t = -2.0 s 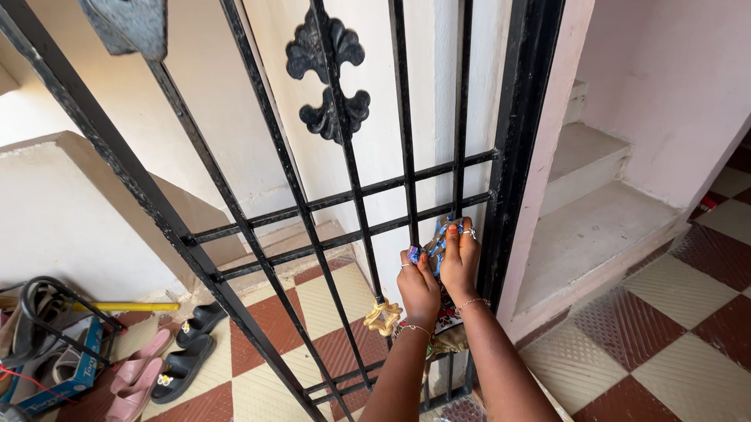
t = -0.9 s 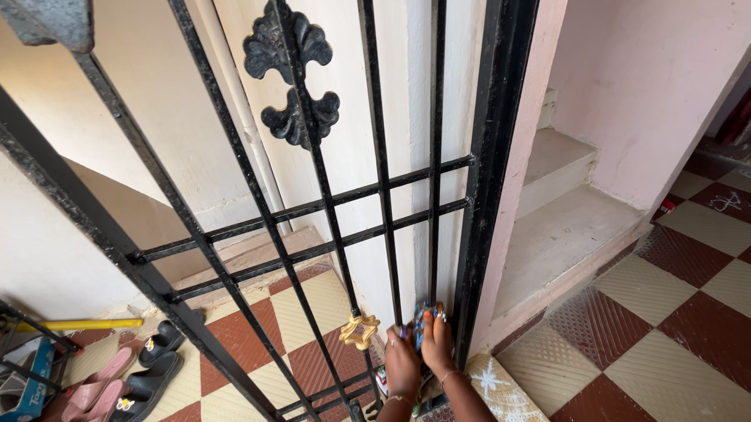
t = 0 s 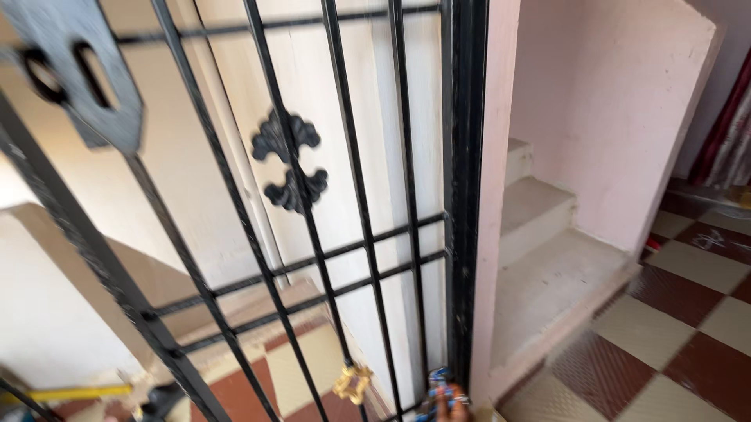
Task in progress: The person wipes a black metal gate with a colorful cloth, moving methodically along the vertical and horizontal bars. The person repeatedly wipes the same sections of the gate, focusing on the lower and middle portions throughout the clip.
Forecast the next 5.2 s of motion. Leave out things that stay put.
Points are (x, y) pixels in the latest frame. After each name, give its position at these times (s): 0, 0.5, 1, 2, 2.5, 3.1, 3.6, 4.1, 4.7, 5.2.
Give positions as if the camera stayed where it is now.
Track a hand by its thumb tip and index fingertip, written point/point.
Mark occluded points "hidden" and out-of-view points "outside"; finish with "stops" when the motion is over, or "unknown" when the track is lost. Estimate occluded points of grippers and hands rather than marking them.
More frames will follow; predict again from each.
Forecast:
colorful patterned cloth: (437, 396) (424, 195) (429, 194) (434, 240) (432, 254) (437, 276) (438, 288) (403, 268) (394, 293) (414, 300)
left hand: (413, 388)/(403, 375) (411, 74)/(361, 52) (408, 58)/(398, 74) (410, 141)/(403, 150) (409, 163)/(403, 170) (412, 202)/(402, 194) (418, 233)/(404, 204) (423, 252)/(416, 226) (426, 284)/(412, 256) (423, 257)/(402, 248)
right hand: (433, 376)/(439, 365) (449, 55)/(471, 25) (432, 39)/(439, 44) (434, 119)/(438, 121) (431, 146)/(435, 147) (433, 177)/(439, 175) (435, 199)/(443, 189) (437, 208)/(446, 198) (440, 222)/(449, 208) (433, 244)/(450, 233)

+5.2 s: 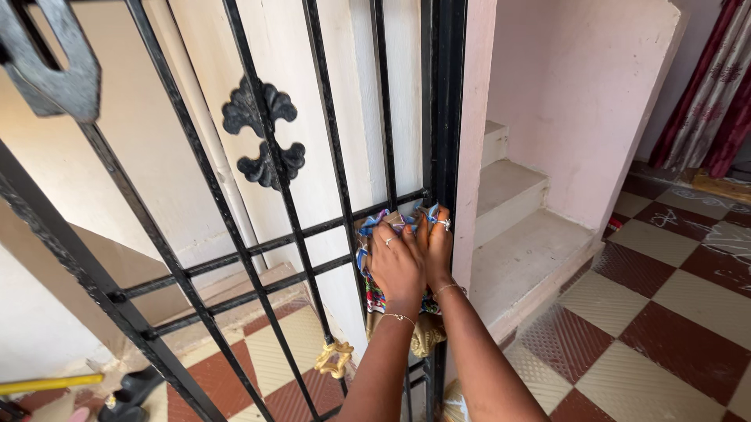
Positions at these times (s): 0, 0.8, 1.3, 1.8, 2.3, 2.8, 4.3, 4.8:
colorful patterned cloth: (399, 270) (394, 285) (414, 307) (414, 313) (411, 331) (407, 339) (402, 348) (403, 353)
left hand: (407, 229)/(387, 221) (398, 285)/(383, 264) (402, 246)/(403, 263) (402, 267)/(403, 282) (400, 296)/(400, 304) (402, 321)/(399, 324) (404, 345)/(399, 340) (405, 349)/(395, 335)
right hand: (416, 218)/(432, 207) (419, 229)/(421, 220) (418, 242)/(423, 238) (420, 254)/(421, 249) (417, 278)/(415, 275) (417, 302)/(415, 294) (419, 325)/(424, 313) (415, 331)/(427, 325)

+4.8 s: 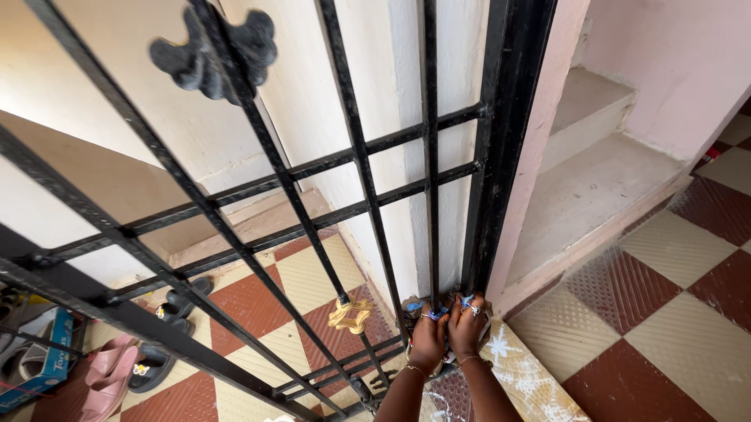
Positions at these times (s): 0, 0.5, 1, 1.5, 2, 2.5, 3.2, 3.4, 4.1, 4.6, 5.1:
colorful patterned cloth: (439, 322) (440, 341) (422, 418) outside outside outside outside outside outside (181, 416) outside
left hand: (442, 319)/(431, 301) (428, 337)/(424, 330) outside outside outside outside outside outside outside (107, 338)/(121, 318) (96, 370)/(89, 347)
right hand: (456, 299)/(471, 293) (455, 321)/(465, 324) (453, 383)/(451, 375) outside outside outside outside outside outside (187, 319)/(197, 333) (190, 327)/(202, 336)

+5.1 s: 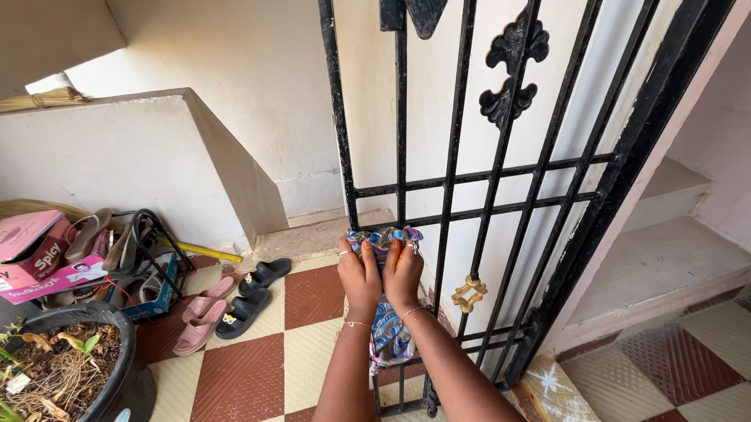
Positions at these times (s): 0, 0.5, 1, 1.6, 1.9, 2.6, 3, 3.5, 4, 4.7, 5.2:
colorful patterned cloth: (385, 299) (387, 308) (386, 319) (385, 329) (386, 333) (385, 337) (385, 348) (388, 350) (387, 352) (418, 291) (415, 297)
left hand: (365, 241)/(355, 231) (368, 256)/(358, 247) (370, 275)/(361, 267) (369, 290)/(362, 282) (372, 299)/(361, 289) (375, 316)/(361, 301) (375, 330)/(364, 316) (374, 339)/(364, 328) (401, 338)/(392, 323) (409, 235)/(404, 242) (406, 243)/(402, 251)
right hand: (394, 240)/(394, 250) (394, 254)/(394, 265) (394, 272)/(395, 282) (392, 288)/(392, 297) (393, 296)/(393, 304) (390, 315)/(393, 325) (389, 329)/(392, 337) (389, 338)/(394, 341) (438, 333)/(427, 336) (433, 229)/(431, 233) (432, 239)/(431, 242)

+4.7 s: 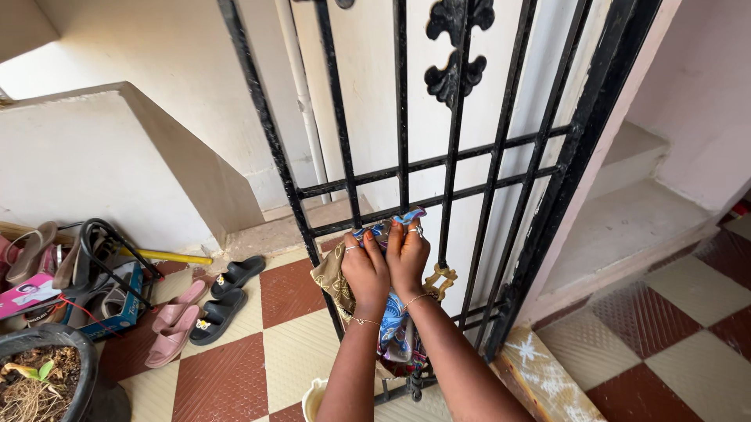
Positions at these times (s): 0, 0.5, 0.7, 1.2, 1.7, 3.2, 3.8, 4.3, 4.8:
colorful patterned cloth: (385, 291) (382, 297) (382, 300) (382, 305) (379, 298) (384, 310) (387, 318) (387, 321) (387, 329)
left hand: (369, 233)/(366, 241) (368, 242)/(365, 250) (368, 243)/(365, 251) (362, 246)/(366, 259) (359, 250)/(347, 234) (370, 254)/(365, 261) (372, 269)/(366, 269) (370, 284)/(368, 286) (373, 297)/(369, 301)
right hand: (396, 223)/(395, 228) (396, 234)/(396, 238) (397, 237)/(396, 240) (399, 242)/(397, 246) (397, 244)/(397, 248) (397, 251)/(397, 252) (397, 261)/(397, 264) (395, 275)/(395, 276) (395, 288)/(394, 290)

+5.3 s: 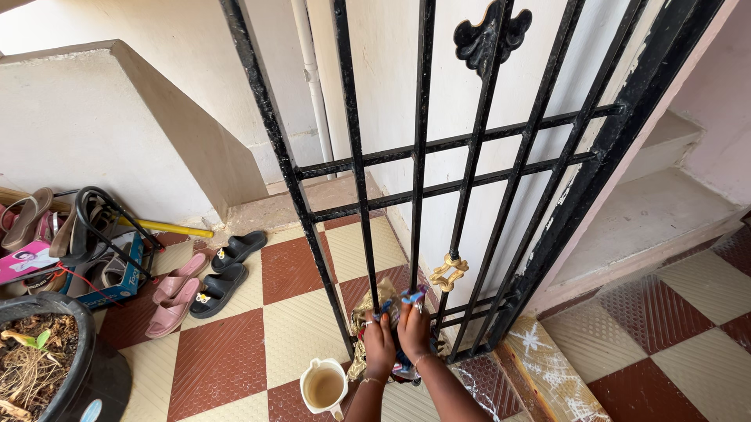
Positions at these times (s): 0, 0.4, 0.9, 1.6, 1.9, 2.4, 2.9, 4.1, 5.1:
colorful patterned cloth: (393, 331) (396, 332) (421, 329) (451, 276) (450, 282) (450, 294) (448, 294) (441, 287) (426, 316)
left hand: (384, 315)/(379, 312) (392, 327)/(381, 319) (420, 333)/(415, 319) (437, 219)/(427, 216) (438, 223)/(430, 223) (437, 243)/(432, 244) (433, 249)/(431, 251) (426, 261)/(426, 264) (412, 330)/(407, 316)
right hand: (405, 301)/(403, 305) (407, 313)/(409, 317) (457, 326)/(455, 320) (465, 206)/(460, 215) (465, 211)/(461, 211) (463, 230)/(458, 229) (458, 237)/(456, 237) (427, 273)/(430, 268) (429, 282)/(433, 293)

